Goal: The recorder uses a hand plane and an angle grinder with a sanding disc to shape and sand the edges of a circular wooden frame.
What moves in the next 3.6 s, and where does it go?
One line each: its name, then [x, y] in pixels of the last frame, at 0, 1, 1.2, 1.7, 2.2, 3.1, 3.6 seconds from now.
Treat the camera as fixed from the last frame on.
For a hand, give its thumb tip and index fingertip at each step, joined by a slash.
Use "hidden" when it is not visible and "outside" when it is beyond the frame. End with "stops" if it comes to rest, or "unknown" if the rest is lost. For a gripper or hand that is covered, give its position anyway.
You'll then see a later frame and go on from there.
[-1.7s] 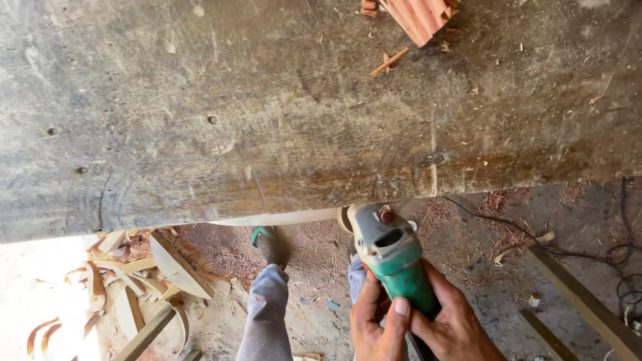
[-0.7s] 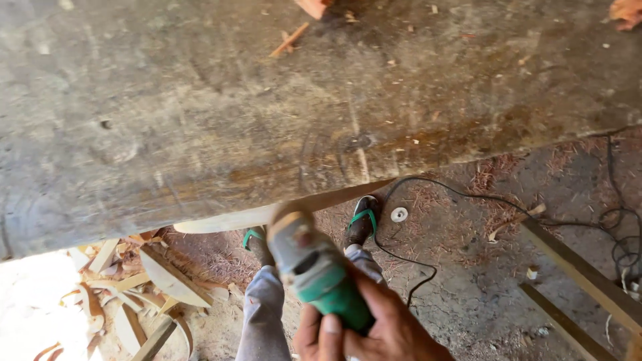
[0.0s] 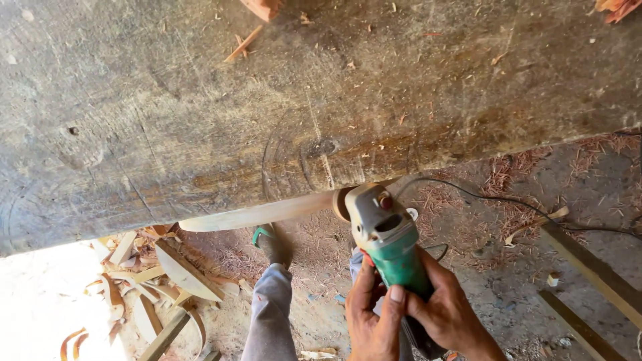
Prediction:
green angle grinder with sanding disc: [388, 246] [463, 318] [419, 320] [290, 306] [162, 276] [305, 265] [369, 249]
circular wooden frame: [286, 209] [300, 191] [292, 192] [302, 205] stops
left hand: [396, 291]/[372, 250] [194, 230]/[239, 200] [176, 230]/[212, 202] [184, 257]/[243, 241] [161, 302]/[204, 279] [297, 295]/[309, 261] [364, 274]/[366, 243]
right hand: [397, 291]/[391, 250] outside/[460, 315] outside/[413, 322] outside/[298, 315] [134, 328]/[167, 265] [304, 323]/[328, 266] [376, 300]/[387, 255]

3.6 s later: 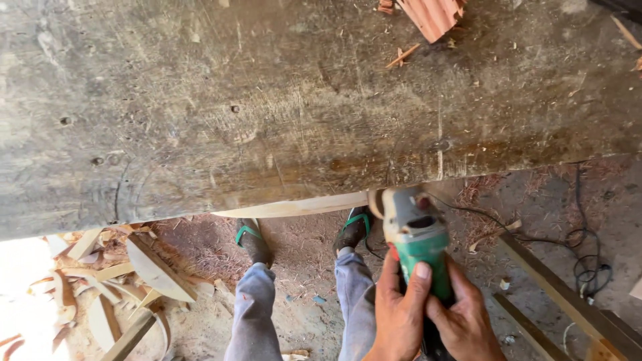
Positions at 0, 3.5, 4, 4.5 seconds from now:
green angle grinder with sanding disc: [417, 244] [377, 263] [349, 267] [372, 261]
left hand: [423, 266]/[414, 238] [378, 306]/[362, 267] unknown
right hand: [422, 292]/[428, 251] [387, 295]/[397, 256] [360, 301]/[366, 270] [380, 305]/[389, 253]

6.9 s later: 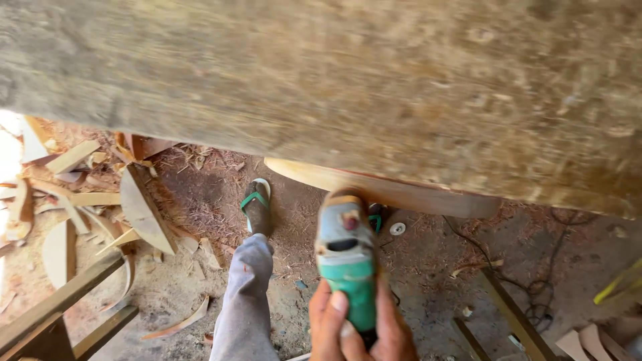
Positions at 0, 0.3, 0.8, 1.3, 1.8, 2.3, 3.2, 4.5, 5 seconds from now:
green angle grinder with sanding disc: [346, 259] [305, 243] [337, 252] [395, 261] [455, 265] [492, 269] [427, 271] [488, 277] [497, 264]
left hand: [339, 299]/[344, 264] [293, 275]/[317, 246] [324, 282]/[347, 254] [387, 299]/[396, 259] [465, 306]/[449, 262] [516, 311]/[491, 265] [456, 313]/[437, 269] [536, 312]/[506, 272] [516, 305]/[484, 265]

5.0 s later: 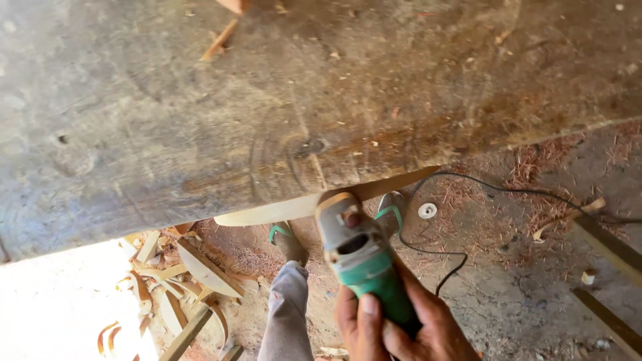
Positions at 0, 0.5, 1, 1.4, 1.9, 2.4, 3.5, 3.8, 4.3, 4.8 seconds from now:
green angle grinder with sanding disc: [360, 258] [398, 244] [304, 277] [306, 278] [363, 263] [240, 276] [394, 241] [420, 235] [300, 265] [380, 241]
left hand: [376, 299]/[368, 259] [396, 284]/[385, 242] [312, 318]/[312, 277] [314, 321]/[321, 276] [339, 305]/[351, 259] [263, 314]/[278, 277] [396, 277]/[383, 237] [415, 273]/[406, 233] [350, 296]/[348, 258] [385, 280]/[372, 241]
right hand: [386, 319]/[371, 269] [416, 302]/[420, 252] [323, 323]/[324, 272] [326, 327]/[330, 275] [365, 300]/[385, 275] [248, 325]/[262, 266] [421, 288]/[420, 244] [442, 288]/[442, 246] [324, 306]/[318, 256] [402, 296]/[404, 244]

